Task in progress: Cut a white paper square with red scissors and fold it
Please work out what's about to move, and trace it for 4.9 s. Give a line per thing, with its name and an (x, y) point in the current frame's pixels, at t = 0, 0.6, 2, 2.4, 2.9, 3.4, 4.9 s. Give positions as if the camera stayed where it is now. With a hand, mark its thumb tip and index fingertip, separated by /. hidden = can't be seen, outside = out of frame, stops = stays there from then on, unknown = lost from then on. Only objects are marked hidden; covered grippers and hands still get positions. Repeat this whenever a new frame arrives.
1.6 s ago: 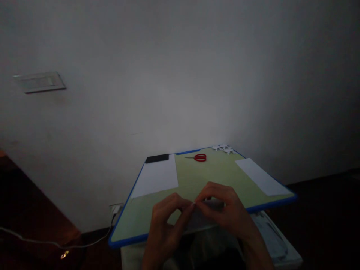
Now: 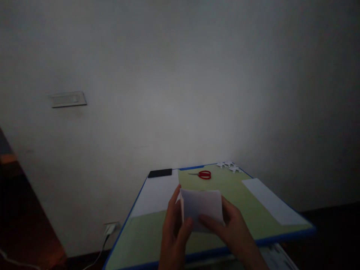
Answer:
folded white paper square: (201, 208) (208, 213) (225, 219) (222, 220) (222, 221) (222, 234) (223, 251)
left hand: (187, 214)/(180, 190) (195, 213)/(187, 200) (212, 231)/(207, 215) (213, 230)/(205, 231) (213, 225)/(199, 207) (210, 227)/(210, 232) (205, 246)/(210, 222)
right hand: (200, 214)/(203, 195) (215, 210)/(223, 193) (228, 206)/(224, 206) (226, 206)/(219, 207) (226, 211)/(220, 202) (224, 221)/(222, 227) (224, 232)/(217, 234)

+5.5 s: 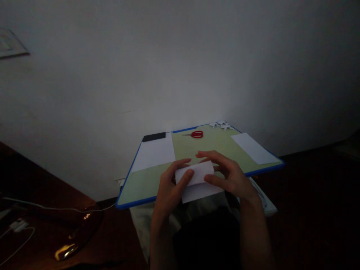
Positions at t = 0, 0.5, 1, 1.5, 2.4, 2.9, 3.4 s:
folded white paper square: (200, 181) (201, 189) (202, 191) (199, 180) (195, 167) (197, 156) (195, 160)
left hand: (192, 170)/(191, 162) (195, 182)/(191, 161) (198, 175)/(195, 170) (188, 167)/(188, 163) (192, 177)/(187, 159) (205, 172)/(187, 150) (201, 172)/(180, 148)
right hand: (205, 176)/(199, 154) (203, 168)/(202, 175) (201, 172)/(200, 172) (204, 174)/(196, 168) (201, 171)/(195, 154) (201, 163)/(199, 143) (194, 164)/(195, 152)

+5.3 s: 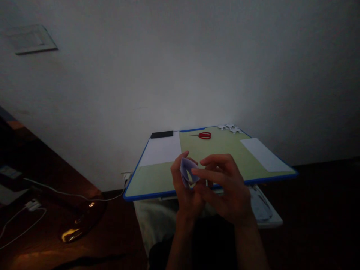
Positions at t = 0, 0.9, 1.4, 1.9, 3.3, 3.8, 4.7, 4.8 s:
folded white paper square: (188, 172) (200, 172) (204, 173) (205, 173) (207, 169) (187, 168) (194, 162) (197, 163)
left hand: (203, 172)/(185, 155) (207, 168)/(198, 152) (206, 167)/(203, 153) (207, 168)/(206, 153) (218, 172)/(207, 154) (194, 164)/(190, 152) (199, 168)/(193, 158) (201, 169)/(194, 159)
right hand: (198, 184)/(195, 172) (207, 165)/(205, 161) (208, 166)/(207, 166) (209, 166)/(210, 172) (204, 175)/(203, 159) (205, 173)/(206, 158) (204, 173)/(198, 156) (206, 172)/(202, 153)

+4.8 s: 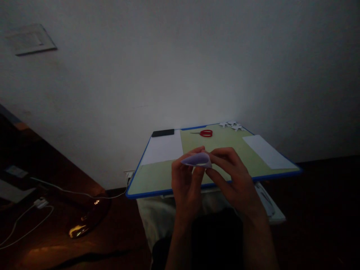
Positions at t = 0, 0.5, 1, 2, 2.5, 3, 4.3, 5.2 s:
folded white paper square: (197, 160) (207, 161) (214, 164) (217, 164) (216, 166) (212, 171) (216, 175) (216, 180)
left hand: (202, 167)/(195, 157) (203, 164)/(202, 152) (204, 166)/(209, 153) (207, 167)/(213, 155) (208, 169)/(214, 157) (205, 171)/(213, 167) (208, 180)/(218, 176) (209, 179)/(218, 179)
right hand: (208, 170)/(203, 151) (216, 165)/(212, 156) (215, 168)/(216, 159) (215, 169)/(215, 159) (213, 172)/(215, 161) (214, 182)/(214, 162) (222, 179)/(223, 169) (216, 182)/(223, 181)

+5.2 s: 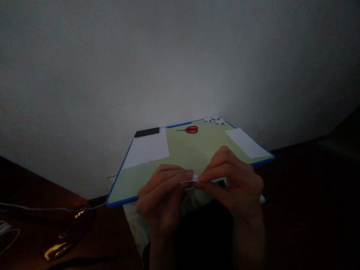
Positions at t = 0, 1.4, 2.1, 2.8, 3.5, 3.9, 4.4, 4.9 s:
folded white paper square: (194, 180) (193, 171) (185, 162) (192, 165) (188, 171) (189, 175) (190, 167) (199, 166)
left hand: (187, 180)/(195, 179) (183, 172)/(190, 169) (177, 162)/(172, 151) (175, 166)/(176, 165) (185, 171)/(188, 170) (182, 171)/(182, 171) (171, 166)/(171, 166) (192, 169)/(198, 165)
right hand: (194, 182)/(199, 181) (202, 168)/(201, 169) (189, 164)/(184, 151) (193, 168)/(190, 155) (189, 173)/(187, 170) (196, 174)/(196, 175) (208, 163)/(209, 166) (196, 172)/(201, 152)

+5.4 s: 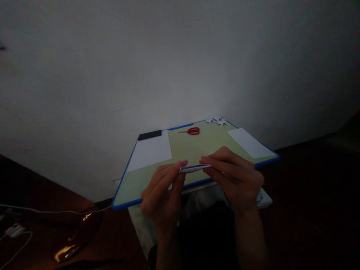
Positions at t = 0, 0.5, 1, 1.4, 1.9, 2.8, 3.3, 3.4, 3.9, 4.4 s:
folded white paper square: (195, 168) (195, 173) (192, 178) (189, 177) (190, 181) (164, 183) (179, 176) (179, 176) (177, 176) (181, 181)
left hand: (184, 172)/(185, 166) (184, 174)/(185, 168) (184, 187)/(183, 182) (180, 180)/(181, 181) (184, 177)/(187, 183) (156, 173)/(154, 178) (166, 161)/(165, 165) (165, 161)/(166, 165) (165, 158)/(169, 175) (167, 164)/(172, 170)
right hand: (204, 168)/(203, 158) (203, 173)/(202, 163) (202, 179)/(197, 171) (201, 178)/(197, 173) (191, 183)/(192, 182) (215, 163)/(216, 168) (181, 159)/(182, 169) (181, 159)/(182, 169) (180, 159)/(180, 169) (172, 168)/(176, 168)

